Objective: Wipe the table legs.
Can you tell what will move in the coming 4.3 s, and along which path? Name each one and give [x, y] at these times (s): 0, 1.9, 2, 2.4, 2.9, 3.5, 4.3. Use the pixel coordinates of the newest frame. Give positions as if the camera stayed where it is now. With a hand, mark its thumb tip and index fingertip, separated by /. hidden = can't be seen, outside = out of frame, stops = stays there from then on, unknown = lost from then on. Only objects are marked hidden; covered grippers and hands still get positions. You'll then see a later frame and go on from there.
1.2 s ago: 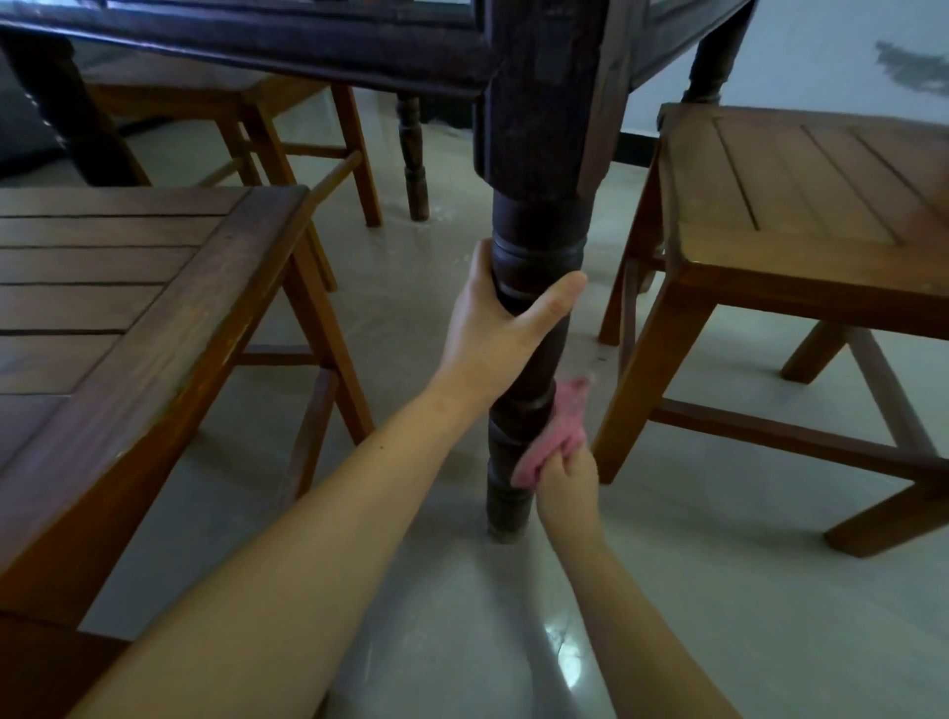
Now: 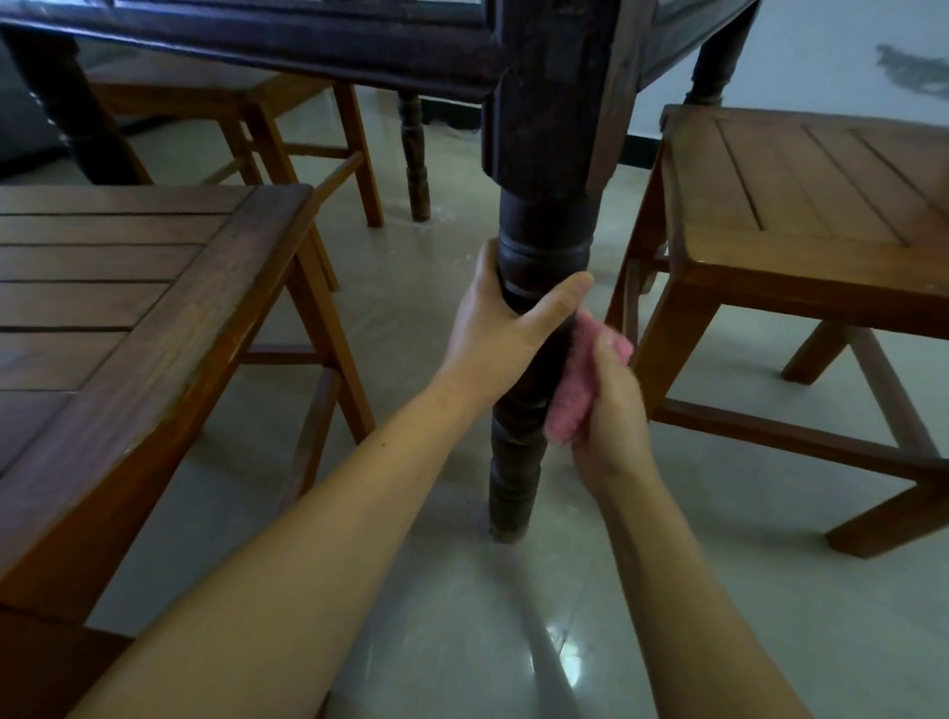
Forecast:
pink cloth: [580, 379] [484, 525] [513, 535] [512, 513] [513, 443] [519, 413] [552, 334]
left hand: [587, 283]/[552, 237] [576, 246]/[542, 219] [568, 247]/[543, 222] [563, 249]/[545, 218] [571, 245]/[546, 214] [573, 245]/[556, 215] [592, 236]/[561, 228]
right hand: [585, 329]/[549, 312] [491, 527]/[468, 510] [517, 564]/[495, 543] [513, 494]/[496, 499] [509, 428]/[492, 427] [549, 408]/[498, 431] [524, 296]/[571, 264]

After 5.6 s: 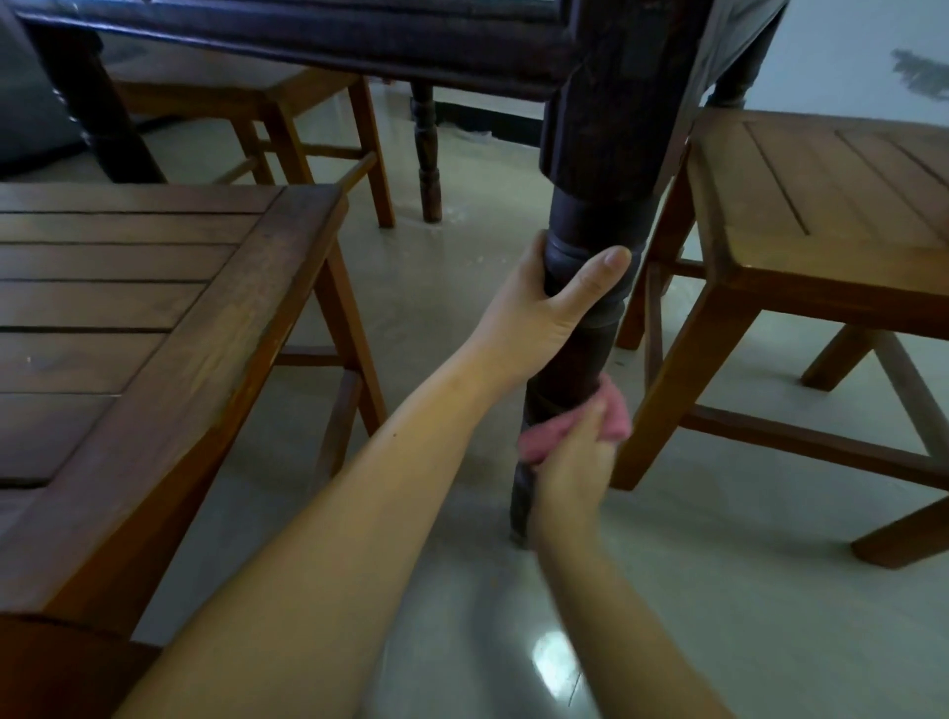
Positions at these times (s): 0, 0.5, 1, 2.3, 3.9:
pink cloth: [575, 422] [584, 443] [568, 488] [601, 357] hidden
left hand: [615, 260]/[595, 232] [631, 252]/[593, 231] [609, 259]/[584, 223] [635, 251]/[603, 234] unknown
right hand: [593, 393]/[601, 371] [587, 427]/[563, 436] [567, 460]/[553, 474] [557, 369]/[629, 322] unknown

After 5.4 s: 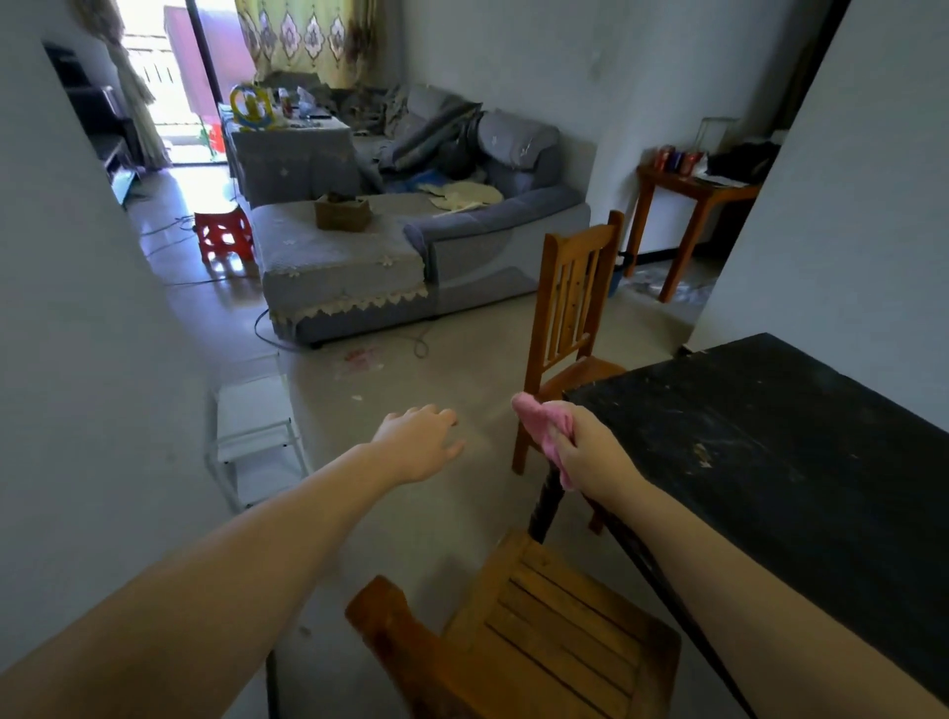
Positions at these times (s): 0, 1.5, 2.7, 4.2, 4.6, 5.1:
pink cloth: [546, 427] [503, 290] [531, 369] [519, 513] [533, 493] [536, 500]
left hand: [466, 436]/[456, 413] [509, 327]/[520, 327] [552, 363]/[564, 376] [554, 484]/[575, 491] stops
right hand: [554, 398]/[585, 430] [519, 310]/[538, 285] [533, 368]/[535, 371] [529, 505]/[534, 526] [538, 493]/[547, 494] [541, 501]/[551, 500]

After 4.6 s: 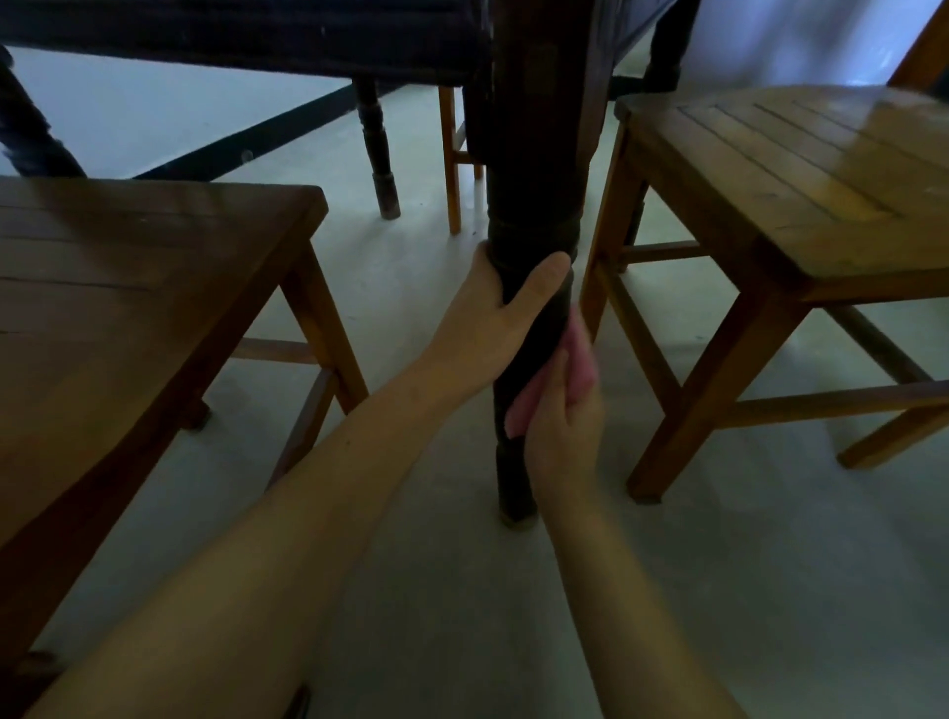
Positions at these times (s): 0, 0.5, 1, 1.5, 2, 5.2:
pink cloth: [560, 375] [573, 358] [568, 403] [573, 360] [570, 335] [491, 459]
left hand: [559, 258]/[528, 227] [558, 261]/[525, 231] [560, 261]/[529, 230] [560, 260]/[534, 231] [499, 177]/[530, 194] unknown
right hand: [559, 349]/[556, 309] [578, 328]/[558, 304] [565, 380]/[551, 364] [573, 331]/[566, 299] [547, 323]/[574, 273] [465, 464]/[469, 448]

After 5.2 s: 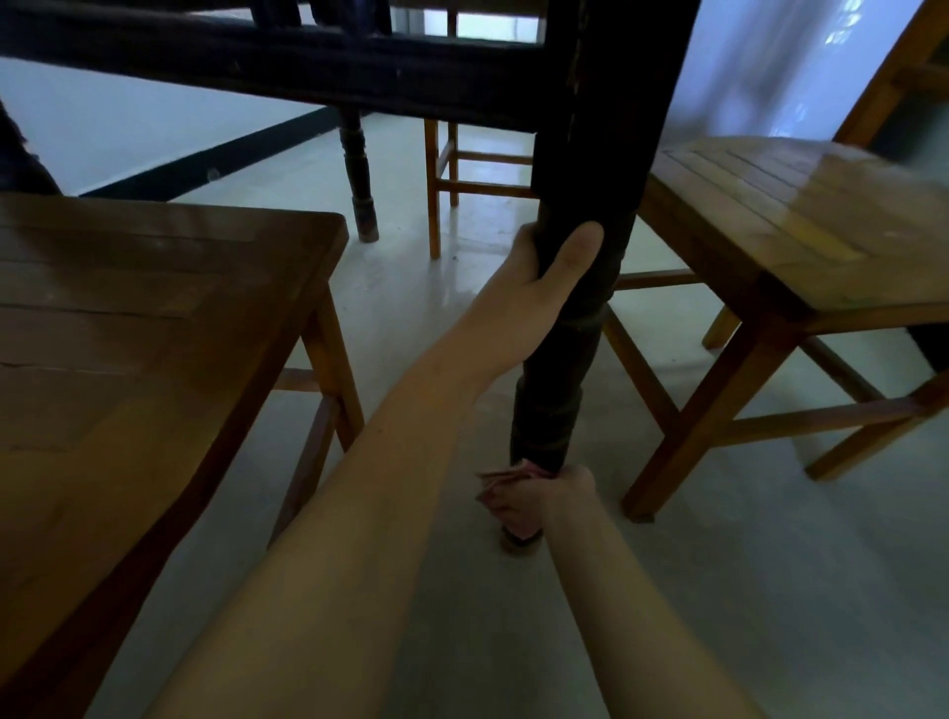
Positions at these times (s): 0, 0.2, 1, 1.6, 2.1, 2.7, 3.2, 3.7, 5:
pink cloth: [512, 485] [539, 395] [575, 387] [611, 324] [569, 415] [575, 413] [552, 496] [518, 513] [761, 282]
right hand: [487, 491]/[489, 475] [592, 379]/[542, 412] [578, 343]/[589, 331] [616, 293]/[593, 271] [585, 395]/[583, 371] [564, 402]/[593, 371] [559, 469]/[556, 451] [549, 483]/[533, 473] outside/[848, 150]

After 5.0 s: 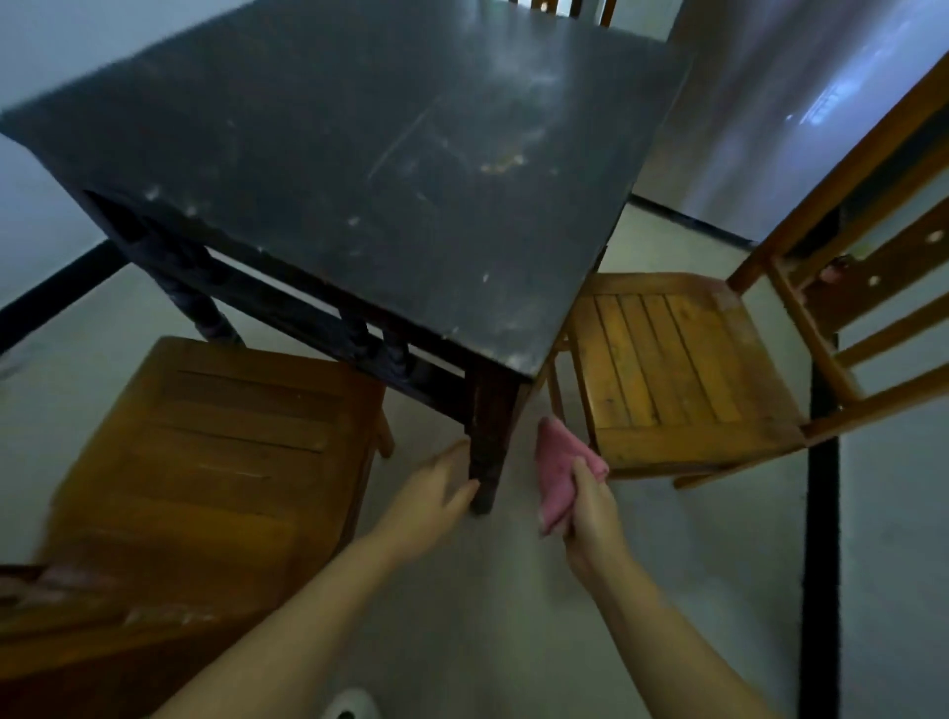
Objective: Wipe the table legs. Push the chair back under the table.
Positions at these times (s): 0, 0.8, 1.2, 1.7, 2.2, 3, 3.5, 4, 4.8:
pink cloth: [562, 467] [486, 244] [471, 216] [496, 235] [496, 235] [496, 235] [496, 235] [496, 235] hidden
wooden slat-back chair: [185, 519] [185, 519] [185, 519] [185, 519] [101, 541] [9, 370] outside outside hidden
left hand: [477, 474]/[474, 433] [419, 274]/[419, 243] [363, 219]/[372, 179] outside outside outside outside outside outside
right hand: [565, 457]/[554, 474] [466, 265]/[471, 223] [425, 230]/[433, 153] outside outside outside outside outside outside

